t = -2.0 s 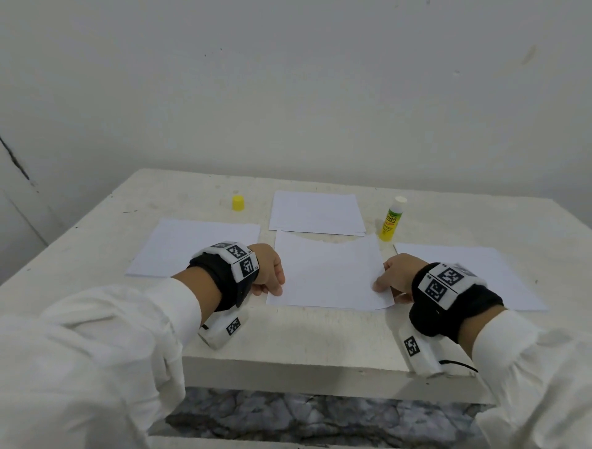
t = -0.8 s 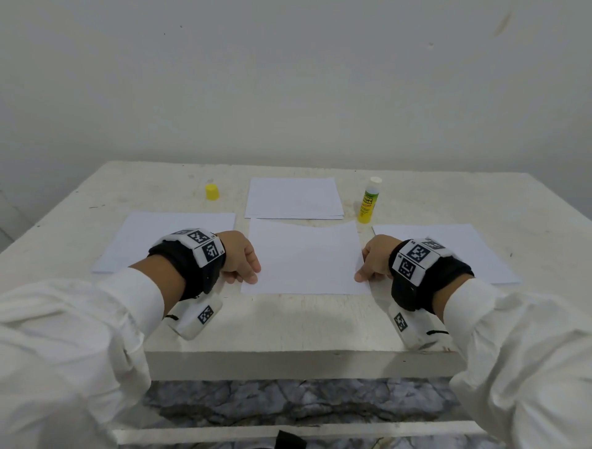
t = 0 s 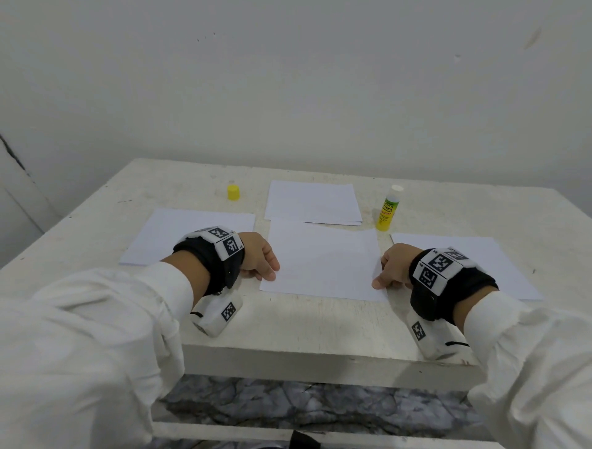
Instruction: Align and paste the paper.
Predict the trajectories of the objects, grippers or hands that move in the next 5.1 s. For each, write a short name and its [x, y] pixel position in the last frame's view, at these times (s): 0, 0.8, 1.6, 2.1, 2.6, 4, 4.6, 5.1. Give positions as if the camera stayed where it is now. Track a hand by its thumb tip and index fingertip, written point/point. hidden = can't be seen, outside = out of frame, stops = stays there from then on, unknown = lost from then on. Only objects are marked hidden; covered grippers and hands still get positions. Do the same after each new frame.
white paper sheet: [324, 260] [321, 265] [315, 264] [331, 272] [327, 266] [321, 265] [321, 242] [311, 193]
left hand: [272, 278]/[273, 270] [274, 281]/[275, 259] [273, 292]/[273, 234] [356, 301]/[350, 239] [281, 293]/[283, 228] [273, 294]/[279, 224] [265, 243]/[281, 233] [271, 205]/[271, 191]
right hand: [373, 286]/[387, 279] [373, 287]/[385, 259] [358, 293]/[348, 235] [363, 297]/[353, 237] [375, 301]/[372, 242] [368, 298]/[361, 234] [363, 259]/[366, 244] [352, 202]/[351, 200]

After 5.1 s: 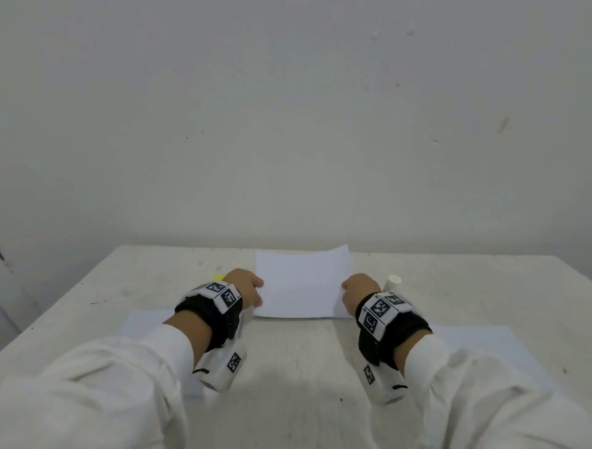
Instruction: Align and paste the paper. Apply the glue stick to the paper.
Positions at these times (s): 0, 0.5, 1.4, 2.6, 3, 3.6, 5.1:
yellow glue stick: [392, 287] [392, 287] [392, 287] [392, 287] [392, 287] [388, 298] [288, 323]
white paper sheet: [486, 346] [486, 346] [486, 346] [502, 373] [478, 371] [348, 401] [309, 403]
left hand: [260, 300]/[260, 281] [263, 307]/[256, 296] [444, 381]/[405, 326] [434, 383]/[438, 371] [409, 387]/[410, 360] [284, 396]/[283, 359] [251, 425]/[262, 361]
right hand: [347, 293]/[346, 288] [337, 307]/[340, 300] [483, 403]/[517, 400] [507, 444]/[486, 404] [543, 407]/[536, 389] [385, 313]/[397, 308] [281, 316]/[298, 322]

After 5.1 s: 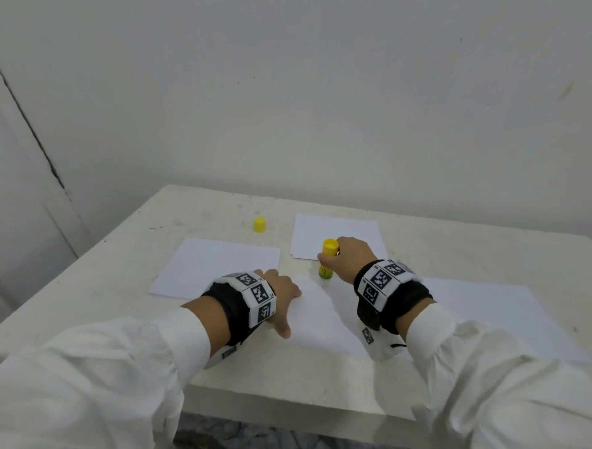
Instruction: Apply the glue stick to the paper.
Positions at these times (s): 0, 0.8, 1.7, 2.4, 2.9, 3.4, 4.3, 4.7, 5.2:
yellow glue stick: [327, 258] [336, 263] [310, 314] [418, 304] [408, 273] [414, 288] [422, 238] [414, 251] [416, 251]
left hand: [290, 334]/[298, 291] [290, 337]/[298, 275] [287, 340]/[295, 276] [286, 339]/[292, 273] [346, 323]/[349, 283] [367, 328]/[370, 294] [367, 334]/[368, 300] [359, 329]/[361, 298] [305, 288]/[306, 265]
right hand: [320, 253]/[336, 258] [330, 261]/[347, 267] [302, 314]/[322, 317] [410, 301]/[431, 310] [400, 270]/[419, 274] [401, 285]/[425, 290] [414, 251]/[413, 244] [409, 260]/[412, 256] [363, 279]/[378, 280]

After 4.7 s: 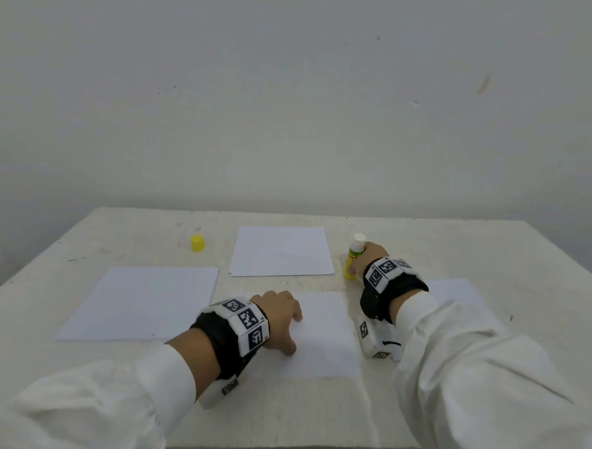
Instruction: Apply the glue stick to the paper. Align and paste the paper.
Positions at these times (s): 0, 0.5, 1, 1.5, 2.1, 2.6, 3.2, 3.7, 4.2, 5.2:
white paper sheet: [144, 302] [144, 302] [144, 302] [138, 297] [113, 293] [120, 286] [278, 324] [281, 335] [277, 337] [279, 339]
left hand: [297, 347]/[302, 312] [235, 311]/[240, 284] [120, 316]/[120, 275] [124, 313]/[120, 276] [90, 294]/[96, 280] [91, 308]/[105, 291] [233, 347]/[235, 339] [234, 357]/[238, 345] [230, 364]/[233, 352] [229, 367]/[232, 354]
right hand: [351, 265]/[355, 260] [298, 293]/[315, 292] [178, 311]/[217, 277] [170, 304]/[194, 285] [152, 306]/[172, 297] [178, 290]/[191, 288] [331, 354]/[340, 341] [331, 356]/[341, 335] [333, 358]/[339, 342] [342, 356]/[352, 348]

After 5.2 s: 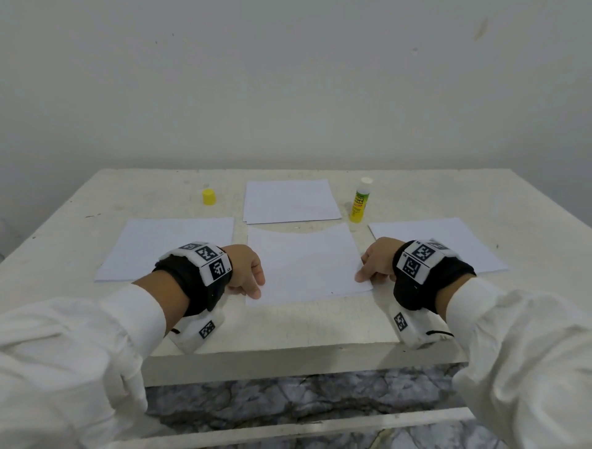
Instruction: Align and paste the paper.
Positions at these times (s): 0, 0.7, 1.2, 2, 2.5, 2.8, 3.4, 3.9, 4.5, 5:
white paper sheet: [304, 265] [305, 265] [287, 270] [305, 268] [319, 267] [292, 270] [299, 269] [300, 267] [288, 203] [284, 202]
left hand: [258, 296]/[259, 284] [259, 297]/[260, 284] [259, 296]/[253, 249] [269, 297]/[257, 238] [309, 297]/[297, 235] [257, 304]/[255, 238] [258, 300]/[253, 233] [257, 273]/[261, 242] [247, 209]/[252, 197] [257, 215]/[251, 209]
right hand: [356, 281]/[364, 275] [358, 284]/[366, 272] [302, 288]/[316, 257] [360, 290]/[341, 235] [360, 291]/[340, 235] [344, 300]/[304, 257] [354, 295]/[334, 235] [353, 296]/[338, 244] [327, 200]/[326, 199] [319, 211]/[323, 200]

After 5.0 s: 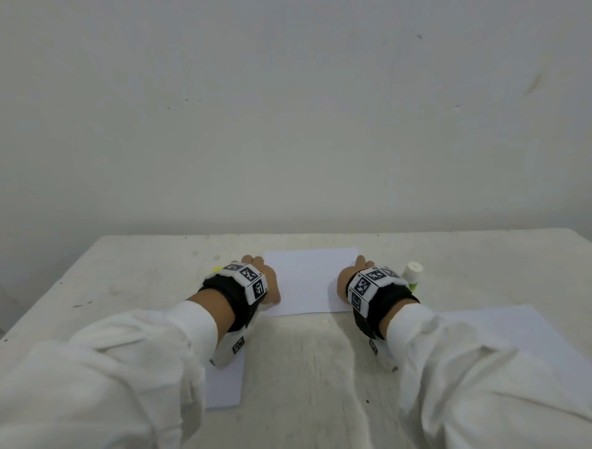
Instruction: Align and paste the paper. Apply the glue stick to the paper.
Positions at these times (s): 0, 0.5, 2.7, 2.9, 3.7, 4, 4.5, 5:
yellow glue stick: [412, 278] [412, 278] [412, 278] [412, 278] [403, 271] [352, 297] [321, 322] [404, 302]
white paper sheet: [504, 338] [504, 338] [518, 362] [467, 372] [352, 387] [340, 388] stops
left hand: [276, 297]/[268, 286] [435, 367]/[418, 329] [457, 387]/[459, 360] [405, 378]/[407, 351] [300, 405]/[295, 354] [299, 426]/[293, 357] outside/[286, 361] outside/[287, 351]
right hand: [352, 295]/[355, 276] [488, 355]/[518, 353] unknown

